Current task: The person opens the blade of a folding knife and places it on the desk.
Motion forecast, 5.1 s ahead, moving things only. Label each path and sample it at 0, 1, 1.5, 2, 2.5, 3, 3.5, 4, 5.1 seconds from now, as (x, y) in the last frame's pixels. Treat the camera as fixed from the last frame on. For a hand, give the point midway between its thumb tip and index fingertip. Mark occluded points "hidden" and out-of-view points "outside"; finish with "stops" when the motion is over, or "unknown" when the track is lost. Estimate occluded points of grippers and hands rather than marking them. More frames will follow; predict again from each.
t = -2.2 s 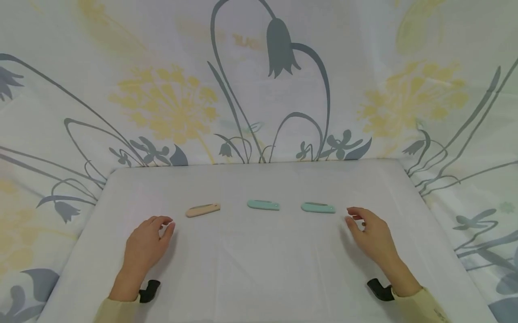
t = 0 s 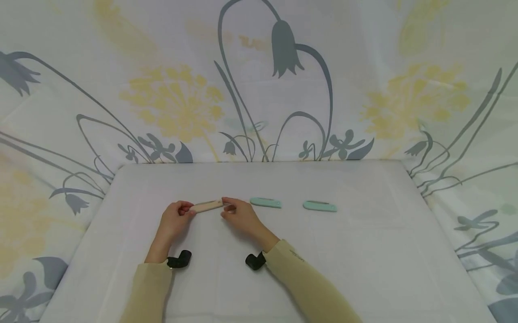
peach folding knife: (207, 206) (209, 208) (214, 210) (223, 211) (235, 212) (247, 217) (257, 222) (258, 227) (265, 230)
left hand: (195, 208) (199, 210) (203, 212) (215, 211) (228, 210) (239, 218) (251, 222) (260, 227) (257, 229)
right hand: (225, 205) (226, 203) (230, 204) (241, 207) (252, 210) (265, 214) (267, 217) (265, 225) (270, 212)

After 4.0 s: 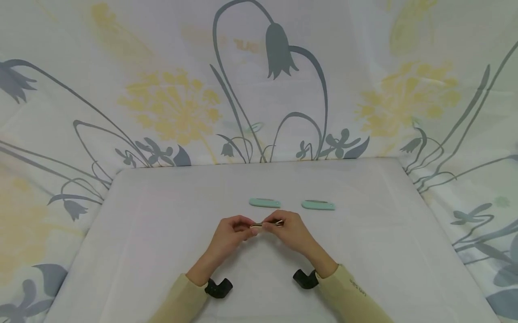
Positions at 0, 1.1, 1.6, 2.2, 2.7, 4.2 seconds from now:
left hand: (259, 227) (256, 230) (256, 230) (254, 229) (249, 228) (246, 231)
right hand: (264, 225) (269, 212) (271, 207) (270, 213) (281, 211) (292, 213)

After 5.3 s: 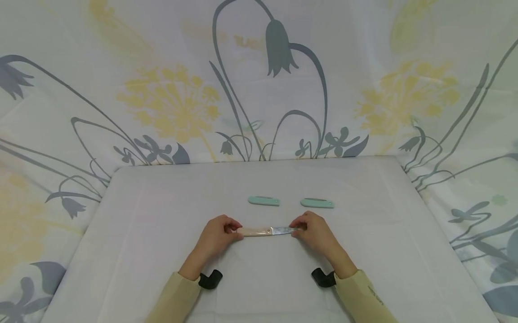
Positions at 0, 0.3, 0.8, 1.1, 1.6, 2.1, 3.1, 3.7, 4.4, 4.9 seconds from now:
mint green folding knife: (264, 201) (264, 201) (264, 201) (264, 201) (264, 201) (264, 200) (265, 207) (265, 218) stops
left hand: (244, 231) (244, 230) (241, 218) (244, 206) (251, 197) (253, 198) (258, 206) (258, 218) (261, 221) (262, 221)
right hand: (293, 231) (293, 230) (292, 218) (289, 203) (282, 199) (281, 198) (280, 206) (278, 216) (268, 217) (271, 215)

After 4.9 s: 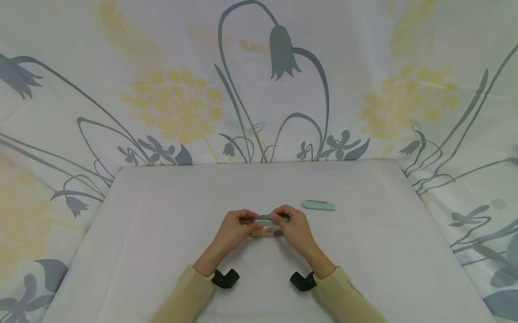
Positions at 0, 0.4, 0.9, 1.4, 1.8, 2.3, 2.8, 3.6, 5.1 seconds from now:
left hand: (264, 222) (266, 222) (263, 220) (264, 221) (263, 221) (264, 221) (262, 222) (257, 220) (253, 222)
right hand: (273, 216) (278, 210) (276, 204) (269, 206) (269, 207) (271, 205) (279, 201) (296, 204) (302, 203)

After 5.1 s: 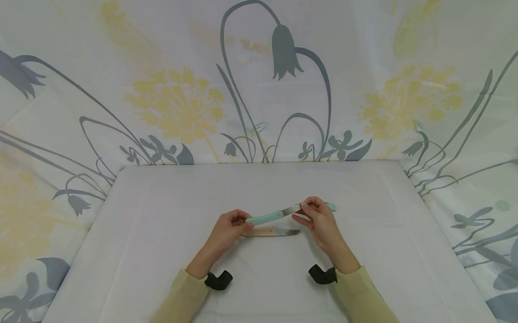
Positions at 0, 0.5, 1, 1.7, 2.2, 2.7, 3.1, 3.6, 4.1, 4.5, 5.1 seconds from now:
mint green folding knife: (331, 207) (331, 207) (331, 207) (331, 207) (331, 207) (331, 207) (316, 206) (316, 205) (314, 206) (312, 205) (297, 207)
left hand: (254, 222) (247, 216) (245, 219) (246, 220) (250, 214) (273, 206) (296, 200) (306, 203) (306, 204) (303, 201) (294, 202)
right hand: (304, 204) (298, 212) (296, 221) (296, 222) (306, 214) (333, 205) (334, 206) (334, 206) (334, 208) (332, 207) (320, 207)

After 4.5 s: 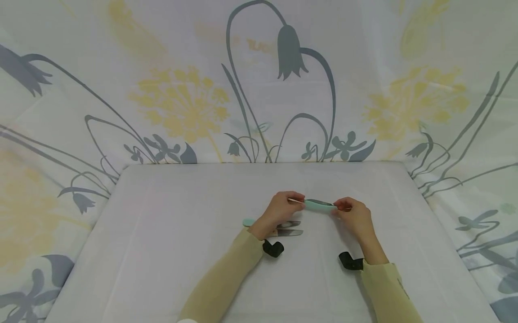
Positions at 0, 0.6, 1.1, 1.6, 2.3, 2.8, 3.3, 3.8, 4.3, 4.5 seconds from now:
mint green folding knife: (320, 205) (308, 206) (296, 214) (281, 222) (273, 232) (274, 232) (279, 231) (283, 232) stops
left hand: (306, 201) (298, 203) (284, 214) (270, 222) (267, 232) (269, 230) (271, 230) (272, 235) (272, 232) (269, 231)
right hand: (335, 207) (323, 207) (311, 216) (294, 220) (274, 229) (276, 227) (281, 221) (289, 212) (290, 209) (288, 207)

